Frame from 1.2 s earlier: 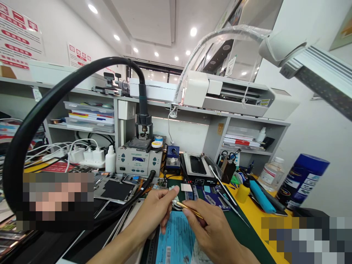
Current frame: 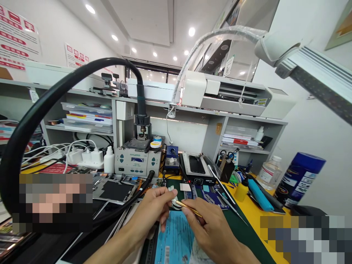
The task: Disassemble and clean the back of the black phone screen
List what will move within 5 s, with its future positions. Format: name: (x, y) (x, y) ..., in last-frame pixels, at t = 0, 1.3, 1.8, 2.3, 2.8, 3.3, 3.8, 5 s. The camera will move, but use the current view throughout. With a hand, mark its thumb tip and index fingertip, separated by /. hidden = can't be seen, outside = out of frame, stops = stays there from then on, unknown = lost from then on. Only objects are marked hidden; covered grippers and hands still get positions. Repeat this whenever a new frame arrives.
small brush with yellow wooden handle: (190, 209) (190, 208) (191, 195) (189, 190) (190, 193) (189, 191) (197, 193) (205, 198)
left hand: (178, 187)/(170, 204) (181, 189)/(171, 205) (177, 189)/(174, 197) (175, 187)/(173, 193) (173, 188)/(173, 193) (173, 186)/(171, 192) (168, 179)/(164, 182) (165, 176)/(162, 173)
right hand: (186, 211)/(179, 206) (186, 207)/(182, 213) (196, 193)/(191, 190) (198, 184)/(197, 196) (197, 187)/(195, 190) (197, 187)/(193, 189) (204, 180)/(199, 188) (213, 176)/(208, 188)

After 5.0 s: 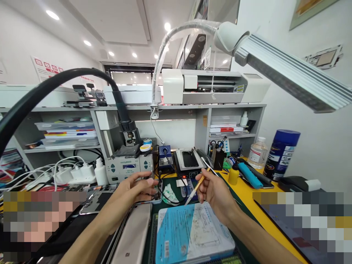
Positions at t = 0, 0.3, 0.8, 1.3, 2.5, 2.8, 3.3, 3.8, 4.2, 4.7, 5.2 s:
small brush with yellow wooden handle: (195, 190) (198, 188) (193, 197) (190, 199) (186, 197) (186, 200) (187, 199) (187, 199) (187, 200) stops
left hand: (154, 177)/(153, 174) (153, 178)/(166, 178) (154, 179)/(167, 175) (157, 182)/(170, 181) (157, 183)/(170, 181) (157, 183)/(169, 183) stops
right hand: (201, 168)/(197, 180) (202, 166)/(199, 180) (187, 181)/(194, 194) (183, 185)/(192, 200) (180, 189)/(187, 201) (181, 190)/(188, 203) (182, 189)/(188, 203) (182, 190)/(189, 204) (181, 194)/(184, 207) stops

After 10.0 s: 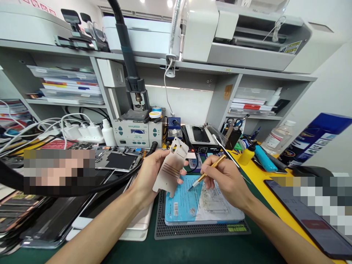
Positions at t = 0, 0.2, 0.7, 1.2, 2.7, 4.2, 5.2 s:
thin silver phone screen back plate: (171, 167) (171, 167) (171, 167) (171, 167) (177, 188) (176, 186) (175, 176)
left hand: (171, 151)/(185, 157) (171, 151)/(186, 159) (171, 151)/(186, 161) (172, 151)/(185, 158) (175, 192)/(179, 187) (176, 190)/(179, 192) (179, 174)/(181, 186)
right hand: (202, 165)/(205, 177) (202, 164)/(206, 176) (202, 165)/(205, 177) (201, 162)/(205, 174) (200, 159)/(205, 168) (201, 160)/(203, 168) (203, 158)/(207, 172)

